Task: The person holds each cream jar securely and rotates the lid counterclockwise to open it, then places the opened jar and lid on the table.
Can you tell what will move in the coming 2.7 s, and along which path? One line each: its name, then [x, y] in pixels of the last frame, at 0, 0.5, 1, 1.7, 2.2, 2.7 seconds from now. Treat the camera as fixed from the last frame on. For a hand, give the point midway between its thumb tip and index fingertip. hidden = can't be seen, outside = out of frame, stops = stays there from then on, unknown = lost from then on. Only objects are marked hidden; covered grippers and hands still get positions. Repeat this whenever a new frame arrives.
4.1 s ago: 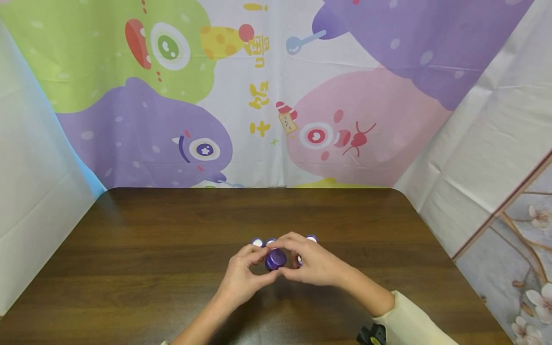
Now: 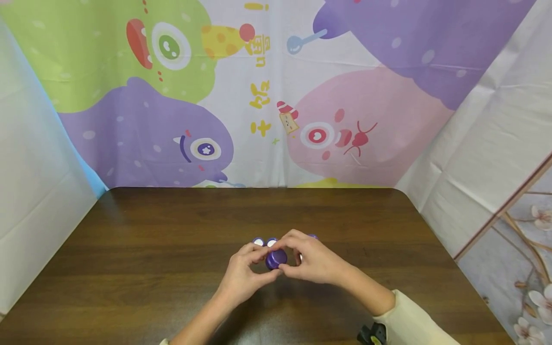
small purple cream jar: [272, 263] [271, 264] [273, 261] [265, 264] [258, 271] [257, 272]
purple jar lid: [278, 258] [277, 258] [281, 257] [283, 263] [279, 270] [277, 272]
left hand: [275, 256] [273, 258] [274, 259] [265, 262] [259, 271] [257, 271]
right hand: [274, 255] [272, 255] [279, 255] [280, 259] [277, 265] [275, 267]

